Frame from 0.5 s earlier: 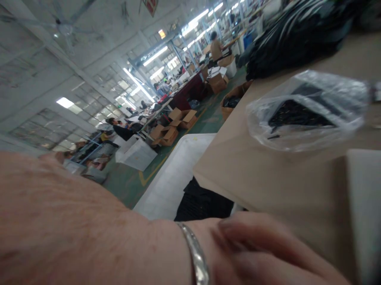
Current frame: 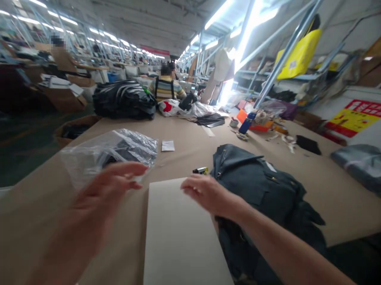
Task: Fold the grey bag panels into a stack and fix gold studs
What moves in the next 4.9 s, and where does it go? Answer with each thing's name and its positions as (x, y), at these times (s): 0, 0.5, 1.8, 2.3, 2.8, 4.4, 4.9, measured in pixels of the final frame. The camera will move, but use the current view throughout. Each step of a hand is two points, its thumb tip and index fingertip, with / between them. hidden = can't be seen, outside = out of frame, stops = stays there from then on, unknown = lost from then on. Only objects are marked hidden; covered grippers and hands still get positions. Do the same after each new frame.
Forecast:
grey zippered bag panel: (262, 194) hidden outside (169, 252) (164, 243) (164, 243) hidden
grey zippered bag panel: hidden hidden (295, 203) (295, 203) (256, 193) outside (170, 274)

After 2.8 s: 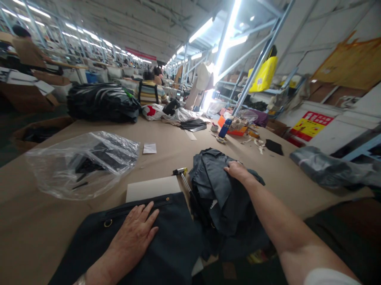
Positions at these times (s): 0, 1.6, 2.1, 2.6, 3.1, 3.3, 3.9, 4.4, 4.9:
grey zippered bag panel: (223, 186) outside (130, 266) (136, 260) (131, 248) stops
grey zippered bag panel: hidden (219, 184) (219, 184) (219, 184) (219, 184) (219, 184) (219, 184) (215, 181) (237, 187)
left hand: (155, 227)/(159, 212) (141, 277)/(150, 268) (138, 207)/(132, 213) (148, 210)/(150, 207) (157, 222)/(166, 213) stops

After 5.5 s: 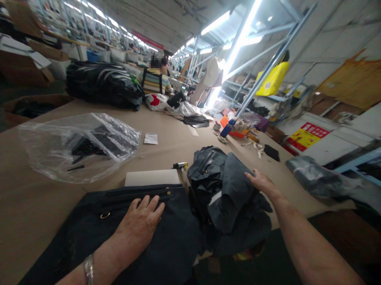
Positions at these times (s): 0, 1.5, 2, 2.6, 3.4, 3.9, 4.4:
grey zippered bag panel: (233, 188) (222, 181) (227, 166) (161, 189) (157, 249) outside (137, 266)
left hand: (155, 214)/(165, 205) (155, 214)/(164, 205) (160, 213)/(171, 205) (183, 202)/(184, 205) (147, 184)/(152, 187) (125, 227)/(120, 237) (134, 201)/(129, 203)
right hand: (245, 173)/(251, 171) (253, 186)/(238, 177) (249, 150)/(244, 153) (171, 179)/(159, 166) (214, 204)/(199, 183) (183, 222)/(180, 217) (173, 194)/(176, 198)

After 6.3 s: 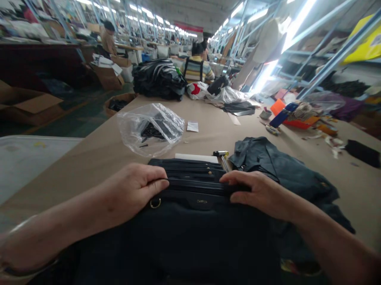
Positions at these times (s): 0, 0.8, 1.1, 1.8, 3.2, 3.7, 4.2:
grey zippered bag panel: (193, 234) (188, 215) (199, 203) (196, 189) (196, 189) hidden hidden
grey zippered bag panel: (277, 168) (277, 168) (277, 168) (276, 176) (222, 231) (186, 218) (184, 208)
right hand: (227, 196)/(220, 185) (214, 174)/(217, 180) (222, 173)/(222, 172) (303, 167)/(300, 168) unknown

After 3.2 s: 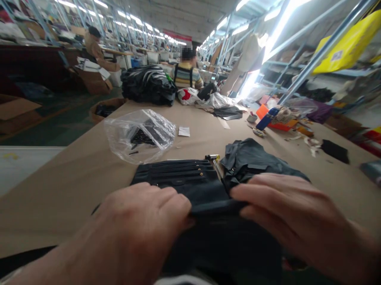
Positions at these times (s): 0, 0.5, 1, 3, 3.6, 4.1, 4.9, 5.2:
grey zippered bag panel: (211, 237) (180, 226) (177, 215) (176, 206) hidden hidden hidden hidden
grey zippered bag panel: (262, 161) (262, 161) (262, 161) (230, 260) (180, 231) (180, 222) (176, 222) (176, 222)
left hand: (185, 216)/(181, 220) (171, 178)/(165, 183) (190, 190)/(195, 189) (198, 257)/(198, 275) (180, 181)/(174, 183) (190, 191)/(194, 189) (190, 199)/(199, 193) (189, 199)/(199, 193)

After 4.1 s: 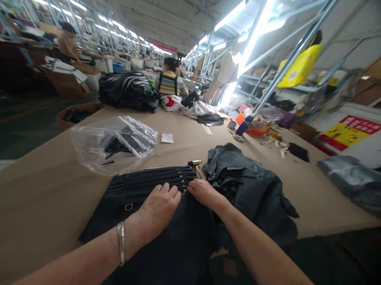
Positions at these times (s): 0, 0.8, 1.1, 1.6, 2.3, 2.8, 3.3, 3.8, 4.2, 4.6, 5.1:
grey zippered bag panel: (247, 182) (245, 185) (245, 181) (245, 187) (248, 193) (238, 185) outside (153, 262) (155, 251) (153, 230) (153, 230)
grey zippered bag panel: hidden hidden hidden hidden hidden hidden (246, 180) (246, 180) (246, 180) (246, 180) (235, 170)
left hand: (170, 200)/(175, 198) (170, 209)/(180, 201) (169, 209)/(180, 201) (168, 210)/(180, 201) (168, 209)/(180, 201) (182, 198)/(188, 192) (133, 247)/(119, 264) (144, 199)/(137, 203) (149, 195)/(150, 196) (170, 222)/(182, 214) (170, 222)/(183, 212)
right hand: (188, 187)/(191, 192) (250, 159)/(245, 159) (238, 155)/(234, 155) (269, 195)/(263, 198) (243, 171)/(236, 172) (253, 152)/(249, 154) (230, 262)/(215, 223) (187, 198)/(193, 201) (187, 196)/(193, 199) (209, 177)/(208, 178) (219, 160)/(214, 156)

